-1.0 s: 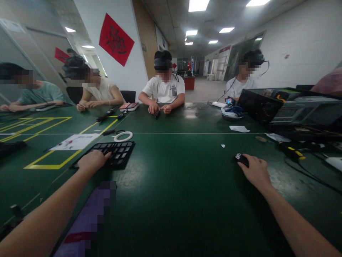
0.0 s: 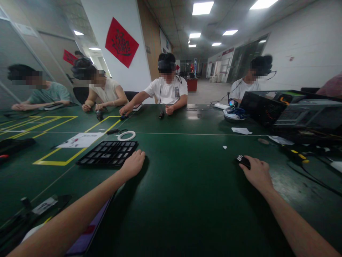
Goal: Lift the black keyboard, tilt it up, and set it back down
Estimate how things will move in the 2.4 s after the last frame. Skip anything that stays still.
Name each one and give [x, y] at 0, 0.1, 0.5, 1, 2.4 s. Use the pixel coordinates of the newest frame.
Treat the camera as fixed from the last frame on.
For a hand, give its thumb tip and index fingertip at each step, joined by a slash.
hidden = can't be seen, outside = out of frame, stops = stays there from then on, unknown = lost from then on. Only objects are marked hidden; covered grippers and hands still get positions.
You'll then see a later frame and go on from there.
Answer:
black keyboard: [108, 153] [108, 153] [108, 153] [108, 153] [116, 148]
left hand: [143, 158]/[144, 160] [143, 159]/[145, 160] [146, 158]/[150, 159] [121, 140]/[122, 139] [123, 149]/[117, 152]

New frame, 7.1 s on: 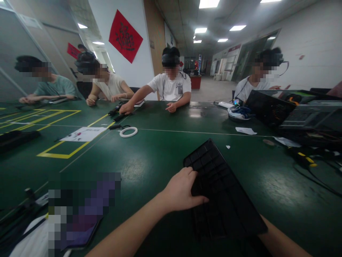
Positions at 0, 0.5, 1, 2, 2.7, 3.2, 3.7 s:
black keyboard: [222, 190] [171, 146] [115, 145] [112, 147] [112, 147] [116, 146] [124, 141]
black computer mouse: hidden [229, 164] [247, 162] [247, 161] [246, 162] [247, 161] [244, 161]
left hand: [207, 203]/[200, 179] [169, 150]/[160, 152] [127, 145]/[116, 151] [163, 160]/[161, 158] [126, 132]/[127, 134] [127, 146]/[114, 151] [131, 142]/[120, 149]

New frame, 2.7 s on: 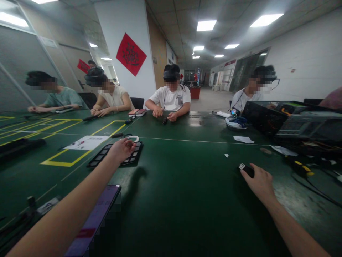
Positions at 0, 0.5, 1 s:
black keyboard: [116, 154] [119, 153] [127, 149]
left hand: [130, 141]/[131, 142] [130, 154]/[117, 159] [134, 149]/[122, 157]
right hand: [241, 169]/[250, 165] [243, 170]/[250, 165] [240, 170]/[243, 166]

